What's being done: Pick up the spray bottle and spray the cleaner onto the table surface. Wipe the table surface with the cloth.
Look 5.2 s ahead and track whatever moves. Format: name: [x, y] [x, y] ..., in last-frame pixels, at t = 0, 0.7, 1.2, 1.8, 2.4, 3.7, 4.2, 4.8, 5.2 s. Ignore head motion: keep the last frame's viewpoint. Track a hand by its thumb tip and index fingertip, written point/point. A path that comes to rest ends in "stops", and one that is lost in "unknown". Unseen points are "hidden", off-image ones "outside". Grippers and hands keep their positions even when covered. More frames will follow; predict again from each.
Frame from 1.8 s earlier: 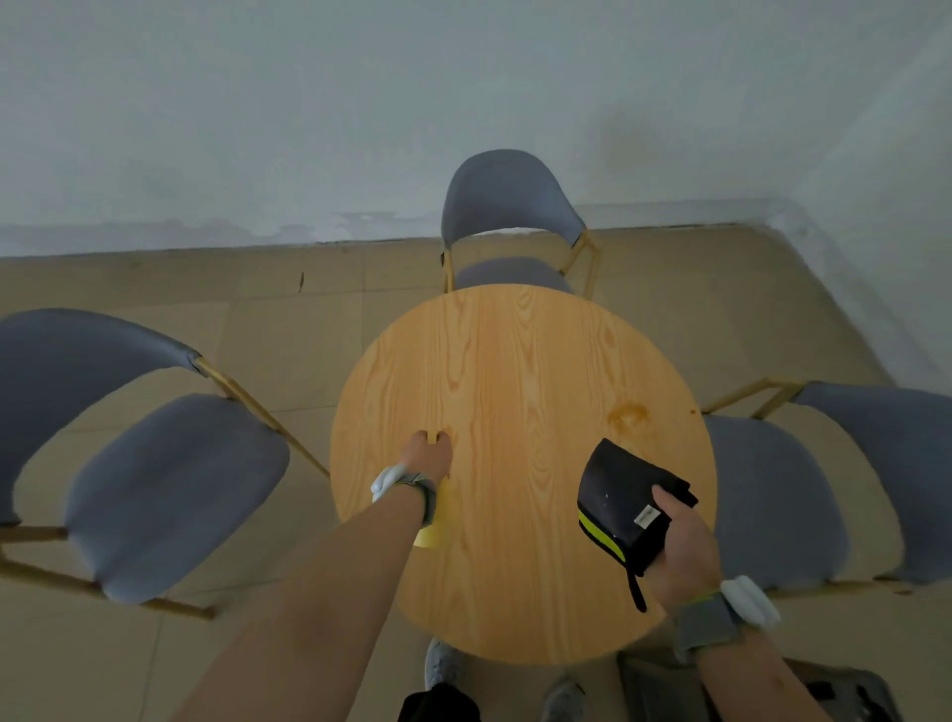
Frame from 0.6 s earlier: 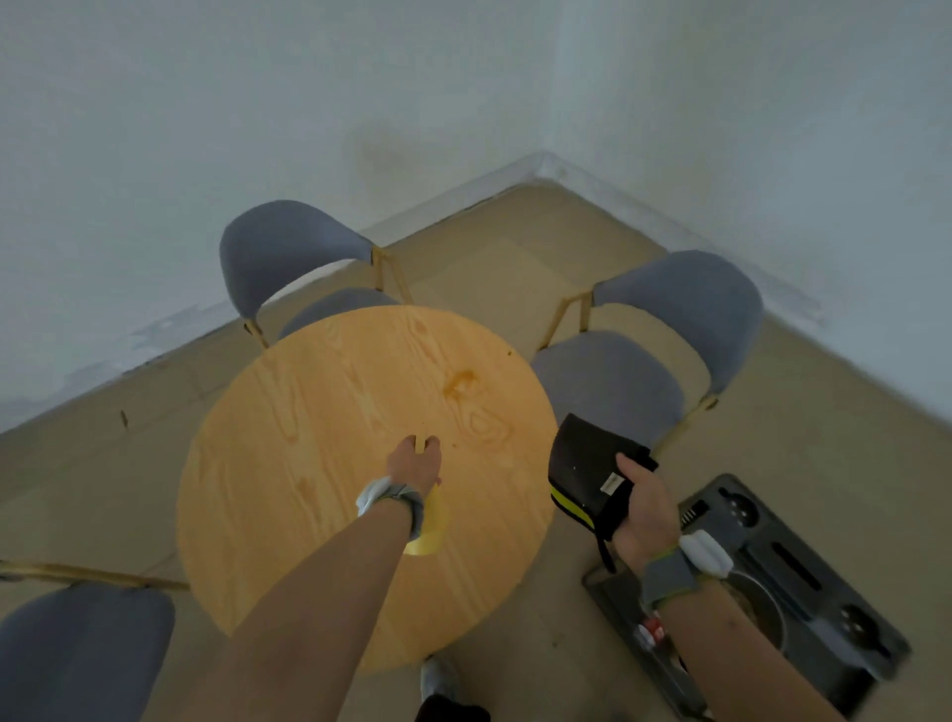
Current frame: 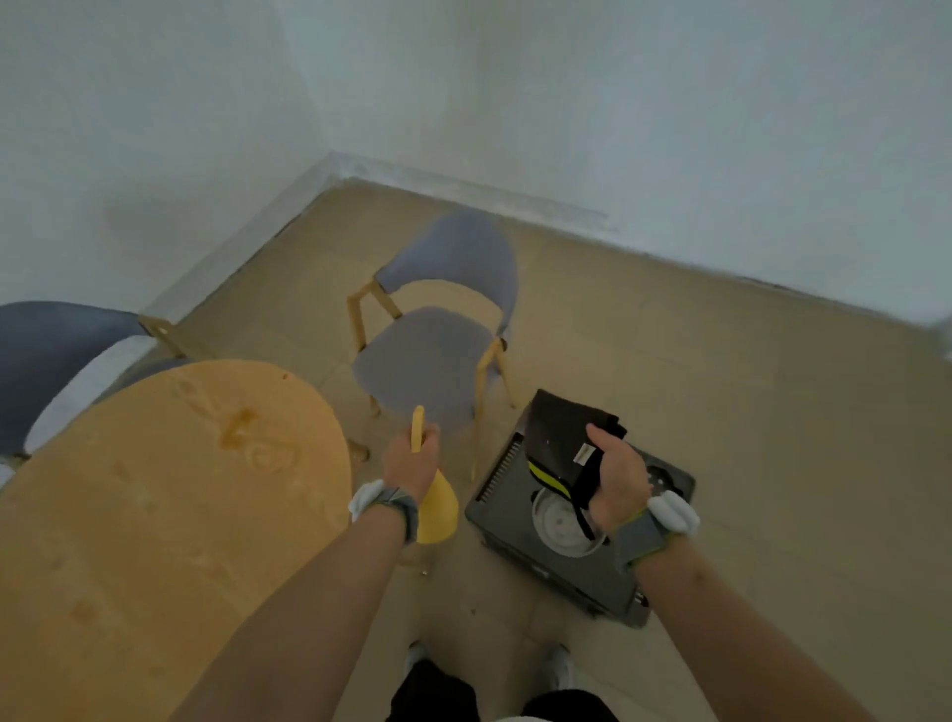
yellow spray bottle: [434, 499] [646, 472] [679, 472] [665, 468] [665, 468] hidden hidden hidden hidden
black cloth with green lining: [567, 445] [699, 505] [693, 534] [686, 516] [629, 462] [276, 538] [283, 492] [291, 472] [264, 422]
left hand: [432, 428]/[437, 452] [657, 443]/[654, 444] [689, 452]/[682, 442] [635, 469]/[639, 445] [620, 422]/[629, 404] [202, 569]/[204, 554] [239, 525]/[216, 508] [281, 484]/[263, 489] [253, 430]/[232, 435]
right hand: [583, 426]/[570, 427] [721, 502]/[714, 494] [709, 539]/[704, 524] [705, 515]/[696, 508] [640, 441]/[623, 437] [292, 485]/[325, 483] [304, 442]/[319, 427] [283, 463]/[308, 443] [261, 416]/[276, 393]

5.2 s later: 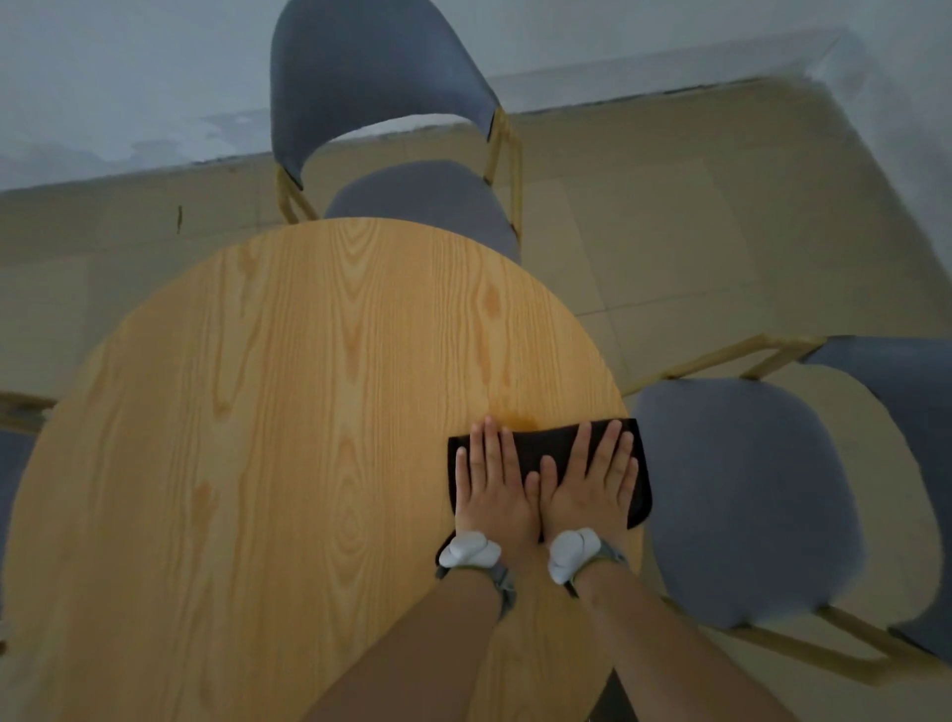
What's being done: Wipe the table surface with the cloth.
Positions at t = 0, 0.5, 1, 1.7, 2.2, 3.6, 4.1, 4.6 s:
black cloth with green lining: [546, 466] [532, 327] [524, 289] [516, 530] outside [398, 239] [379, 290] [329, 502]
left hand: [526, 468]/[496, 432] [518, 322]/[494, 291] [518, 286]/[497, 251] [498, 534]/[471, 483] outside [381, 239]/[361, 208] [359, 294]/[339, 267] [306, 517]/[282, 470]
right hand: [552, 461]/[591, 434] [540, 318]/[575, 294] [540, 284]/[573, 262] [522, 532]/[560, 493] outside [403, 229]/[430, 202] [381, 284]/[409, 251] [330, 501]/[362, 452]

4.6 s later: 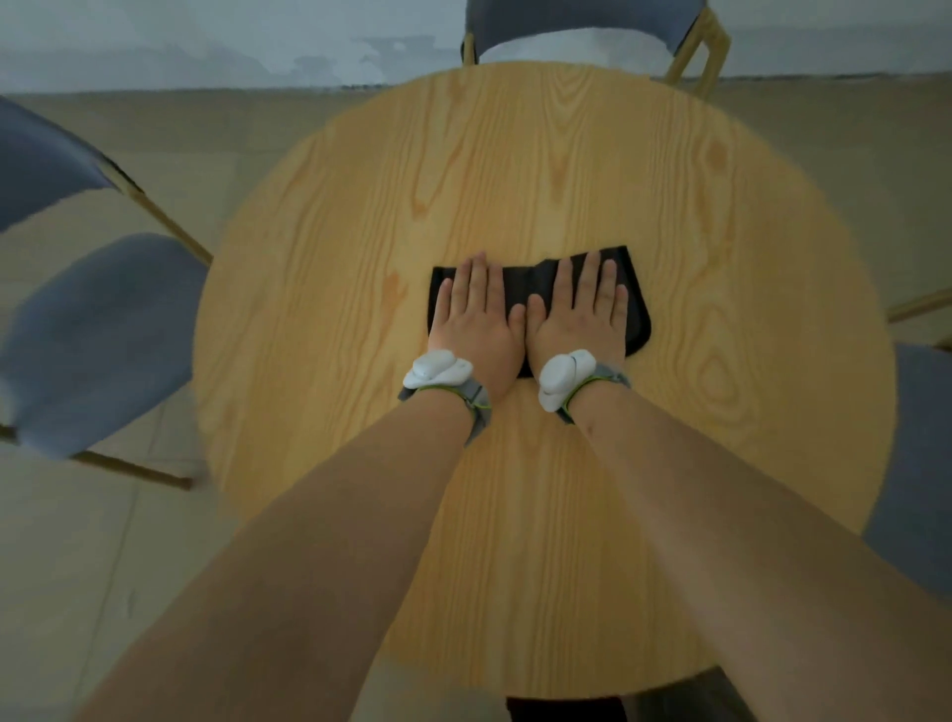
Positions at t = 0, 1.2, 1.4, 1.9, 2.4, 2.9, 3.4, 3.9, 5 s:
black cloth with green lining: [533, 304] [443, 356] [454, 256] [467, 110] [454, 101] [350, 210] [305, 450] [290, 353] [371, 179]
left hand: [517, 303]/[485, 267] [419, 357]/[393, 317] [434, 247]/[409, 218] [450, 100]/[430, 89] [437, 95]/[416, 75] [329, 207]/[310, 183] [275, 451]/[266, 400] [267, 346]/[252, 303] [354, 176]/[330, 147]
right hand: [538, 298]/[575, 261] [447, 352]/[484, 308] [459, 249]/[494, 214] [473, 102]/[501, 74] [459, 90]/[486, 62] [352, 201]/[381, 167] [309, 448]/[350, 401] [291, 346]/[326, 304] [376, 174]/[402, 142]

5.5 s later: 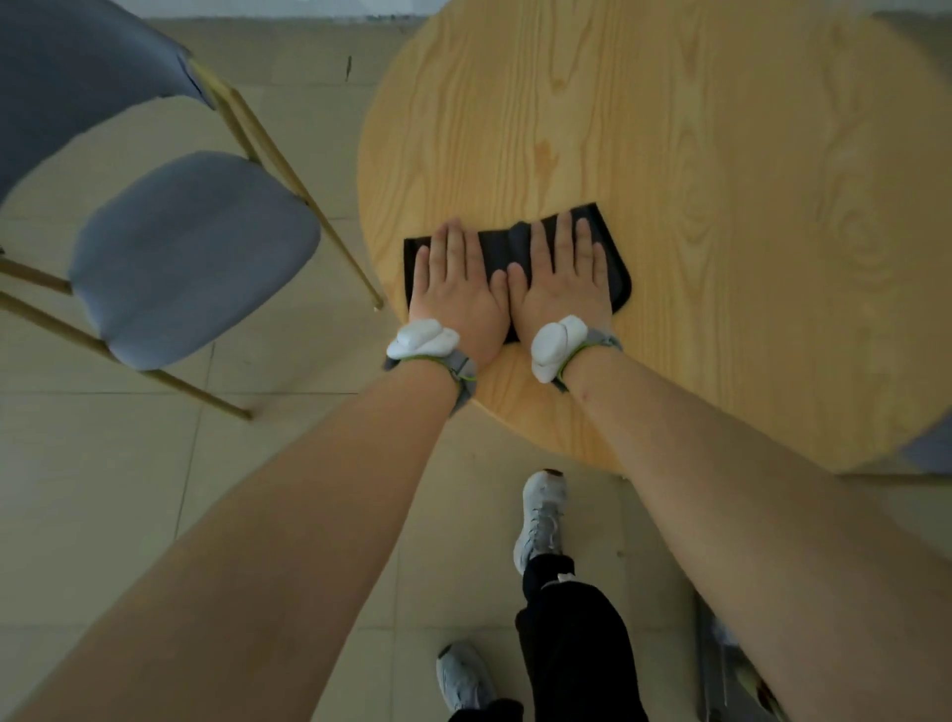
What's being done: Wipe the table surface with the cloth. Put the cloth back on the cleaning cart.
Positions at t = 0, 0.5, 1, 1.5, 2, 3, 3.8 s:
black cloth with green lining: [509, 274] [620, 405] [750, 424] [770, 442] [949, 502] outside outside
left hand: [497, 268]/[458, 236] [607, 403]/[565, 351] [742, 420]/[694, 364] [705, 391]/[686, 370] [916, 427]/[892, 418] outside outside
right hand: [519, 266]/[546, 225] [627, 404]/[658, 358] [762, 426]/[806, 386] [881, 419]/[870, 381] outside outside outside

